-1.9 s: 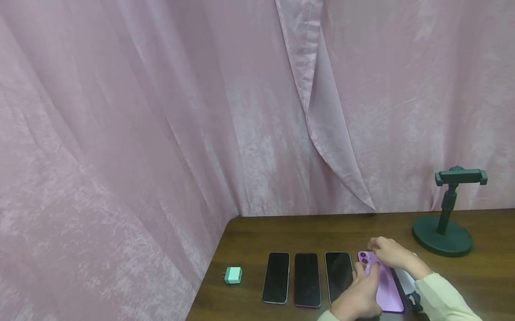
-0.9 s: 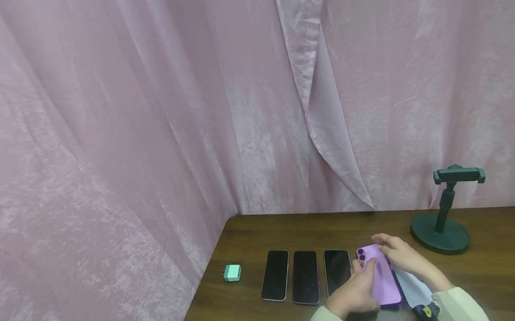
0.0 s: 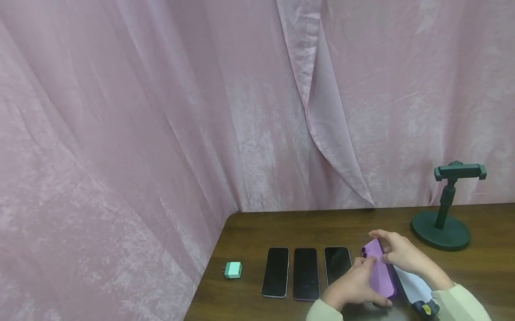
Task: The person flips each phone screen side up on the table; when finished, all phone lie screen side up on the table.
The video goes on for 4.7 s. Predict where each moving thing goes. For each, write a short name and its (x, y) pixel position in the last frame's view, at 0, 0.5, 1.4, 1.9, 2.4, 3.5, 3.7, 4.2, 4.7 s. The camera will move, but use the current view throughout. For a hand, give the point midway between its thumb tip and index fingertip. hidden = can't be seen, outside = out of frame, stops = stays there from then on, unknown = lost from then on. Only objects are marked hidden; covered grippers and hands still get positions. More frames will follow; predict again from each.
left hand: (380, 278) (374, 267) (370, 268) (366, 271) (364, 261) (366, 267) (369, 269) (377, 261) (400, 267)
right hand: (373, 246) (367, 245) (364, 256) (366, 261) (368, 256) (368, 255) (368, 255) (377, 245) (388, 234)

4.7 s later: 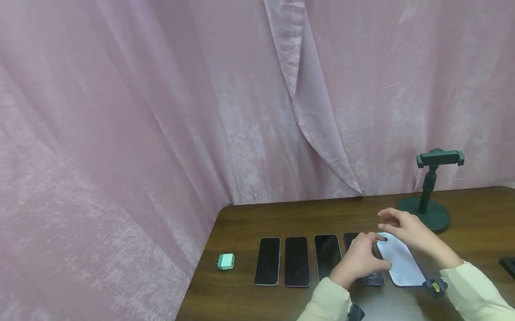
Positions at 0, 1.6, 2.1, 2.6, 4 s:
right hand: (374, 221) (386, 231) (392, 230) (398, 230) (391, 226)

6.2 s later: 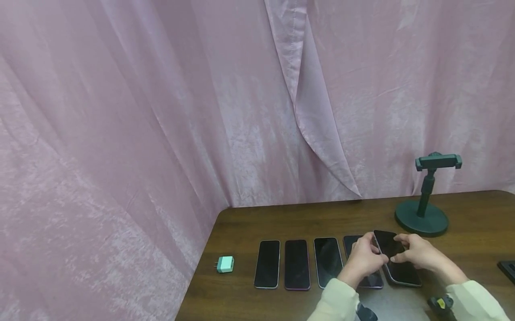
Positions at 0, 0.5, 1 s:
left hand: (378, 246) (384, 250) (385, 255)

